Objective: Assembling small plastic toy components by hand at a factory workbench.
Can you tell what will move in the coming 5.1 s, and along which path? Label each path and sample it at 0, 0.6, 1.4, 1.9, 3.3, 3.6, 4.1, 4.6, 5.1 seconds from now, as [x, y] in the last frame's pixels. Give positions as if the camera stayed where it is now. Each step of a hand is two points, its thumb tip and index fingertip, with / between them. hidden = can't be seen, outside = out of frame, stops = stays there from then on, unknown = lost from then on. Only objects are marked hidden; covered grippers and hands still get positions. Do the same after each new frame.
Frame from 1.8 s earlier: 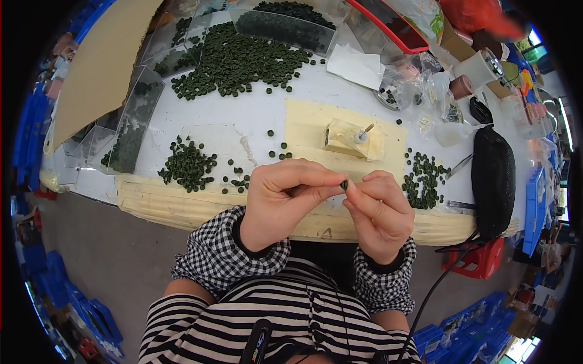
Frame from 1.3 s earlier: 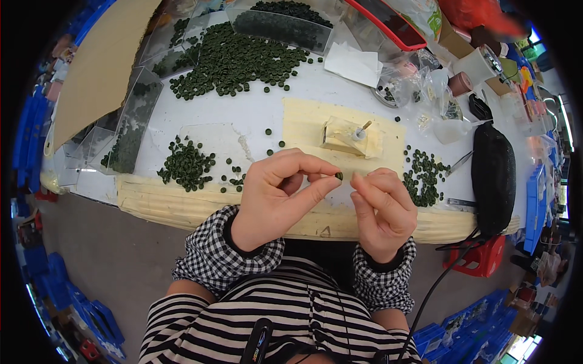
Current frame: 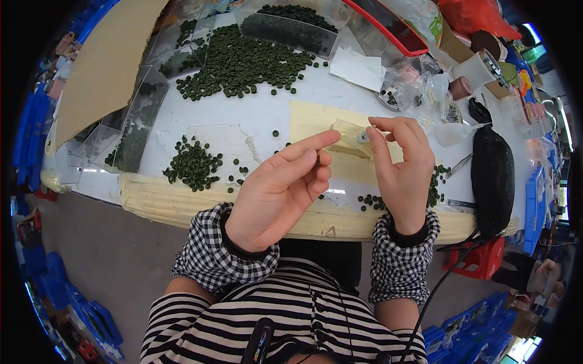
needle applicator with wooden handle: [372, 128] [385, 163] [376, 164] [367, 163] [371, 128] stops
green plastic wheel disc: hidden hidden [337, 166] [341, 169] [327, 167] [341, 183] stops
small green plastic cap: hidden hidden hidden hidden hidden [366, 181] [349, 180] stops
left hand: [307, 144]/[333, 138] [316, 154]/[332, 157] [323, 163]/[341, 158] [328, 169]/[345, 159] [315, 171]/[328, 159] [332, 189]/[339, 174] [334, 193]/[338, 177] [335, 191]/[338, 174] [332, 188]/[336, 173]
right hand: [375, 134]/[380, 123] [395, 163]/[397, 152] [392, 162]/[387, 152] [380, 158]/[378, 152] [365, 197]/[370, 195] [367, 183]/[371, 184] [350, 182]/[353, 181] [349, 189]/[352, 181] [342, 201]/[347, 182]

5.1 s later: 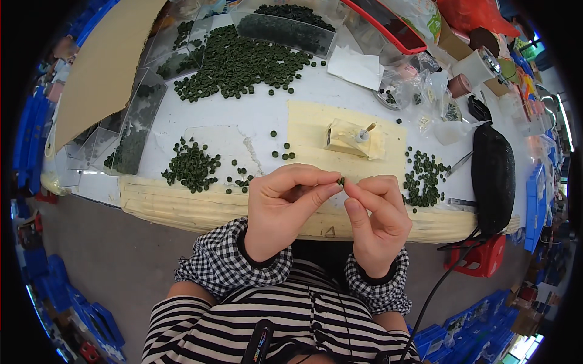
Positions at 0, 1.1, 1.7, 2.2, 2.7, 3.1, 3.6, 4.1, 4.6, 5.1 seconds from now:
left hand: [332, 188]/[335, 173] [328, 197]/[334, 184] [325, 197]/[333, 185] [324, 196]/[332, 186] [329, 195]/[335, 183] [330, 194]/[336, 181] [323, 198]/[331, 182] [327, 198]/[334, 183] [326, 196]/[335, 182] [322, 197]/[331, 186]
right hand: [341, 201]/[346, 182] [339, 208]/[342, 190] [337, 209]/[339, 193] unknown

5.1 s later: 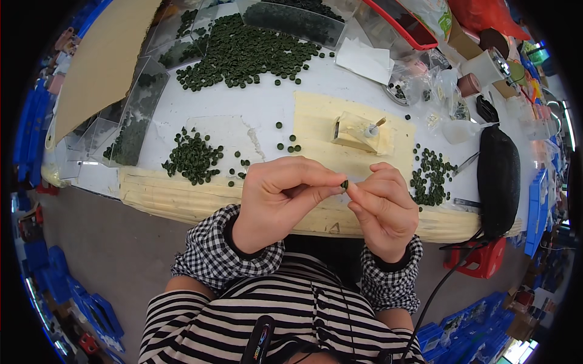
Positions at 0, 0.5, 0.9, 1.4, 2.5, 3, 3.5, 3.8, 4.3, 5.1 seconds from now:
needle applicator with wooden handle: [380, 122] [380, 122] [380, 122] [380, 122] [422, 146] [382, 176] [375, 172] [375, 172] [382, 128] [383, 131]
green plastic wheel disc: [344, 184] [344, 185] [341, 186] [299, 150] hidden [305, 152] stops
small green plastic cap: [346, 184] [346, 185] [344, 186] [302, 150] hidden hidden hidden hidden hidden hidden
green plastic wheel disc: hidden hidden hidden hidden hidden [341, 174] [345, 176] [345, 175] [326, 161] [332, 172]
left hand: [328, 192]/[338, 181] [330, 192]/[340, 179] [325, 194]/[333, 182] [292, 161]/[298, 145] [297, 147]/[328, 144] [324, 169]/[346, 162] [327, 173]/[348, 162] [327, 174]/[348, 162] [310, 163]/[328, 148] [318, 177]/[331, 163]
right hand: [343, 204]/[345, 186] [344, 205]/[346, 186] [342, 207]/[342, 189] [374, 185]/[379, 167] [426, 148]/[431, 141] [399, 171]/[397, 162] [397, 163]/[387, 161] [399, 161]/[389, 160] [389, 129]/[397, 127] [381, 201]/[385, 198]

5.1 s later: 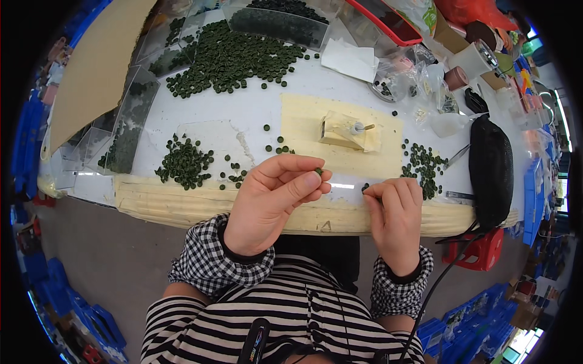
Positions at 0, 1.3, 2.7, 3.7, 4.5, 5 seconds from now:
green plastic wheel disc: [319, 171] [339, 188] [337, 187] stops
left hand: [305, 177]/[318, 162] [324, 190]/[338, 180] [328, 196]/[333, 183] [325, 194]/[331, 183] [326, 191]/[331, 176] [324, 192]/[330, 182]
right hand: [371, 198]/[375, 194] [342, 193]/[348, 185] [340, 202]/[340, 184] [336, 204]/[337, 187] [335, 199]/[338, 179] [334, 202]/[336, 186]

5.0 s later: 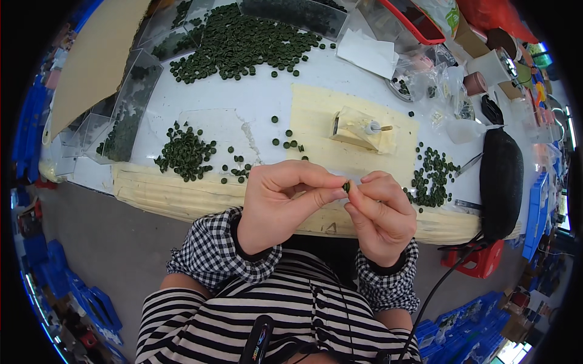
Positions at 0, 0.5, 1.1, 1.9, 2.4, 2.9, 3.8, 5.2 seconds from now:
needle applicator with wooden handle: [385, 128] [385, 128] [385, 128] [385, 128] [385, 128] [385, 128] [382, 178] [381, 119]
green plastic wheel disc: [346, 187] [346, 183] [345, 185] [347, 186] [309, 152] stops
green plastic wheel disc: hidden hidden hidden hidden hidden hidden [339, 173] [328, 171]
left hand: [333, 194]/[340, 183] [333, 190]/[341, 177] [333, 194]/[341, 177] [335, 195]/[344, 178] [298, 157]/[307, 145] [326, 192]/[332, 182] [324, 171]/[344, 159] [311, 172]/[328, 160]
right hand: [342, 204]/[346, 188] [344, 200]/[349, 182] [346, 201]/[350, 183] [346, 200]/[351, 182] [364, 188]/[369, 166] [398, 143]/[404, 131] [400, 173]/[397, 162] [395, 145]/[405, 140]

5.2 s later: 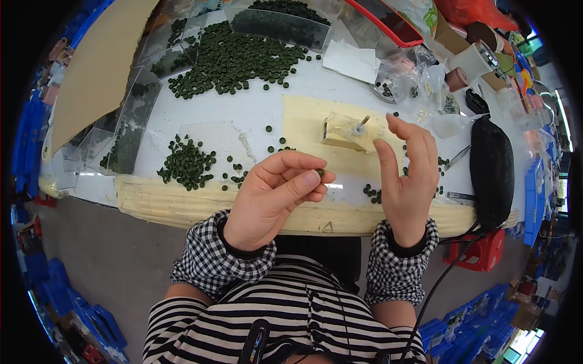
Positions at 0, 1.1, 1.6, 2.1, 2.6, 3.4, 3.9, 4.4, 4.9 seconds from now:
green plastic wheel disc: [320, 172] [335, 181] [337, 181] [338, 181] [336, 179] [335, 187] [332, 189] stops
small green plastic cap: hidden [348, 174] [345, 175] [341, 179] [338, 178] [338, 187] [335, 189] stops
left hand: [305, 174]/[320, 161] [323, 187]/[331, 172] [326, 190]/[332, 173] [328, 192]/[333, 176] [327, 190]/[331, 170] [324, 197]/[331, 184] [321, 197]/[328, 183] [322, 201]/[328, 190] [321, 198]/[328, 189]
right hand: [381, 144]/[390, 138] [346, 179]/[354, 171] [344, 184]/[349, 175] [345, 189]/[350, 178] [341, 198]/[344, 176] [336, 209]/[337, 186] [336, 212]/[336, 188] [333, 211]/[334, 193] [332, 211]/[333, 193]

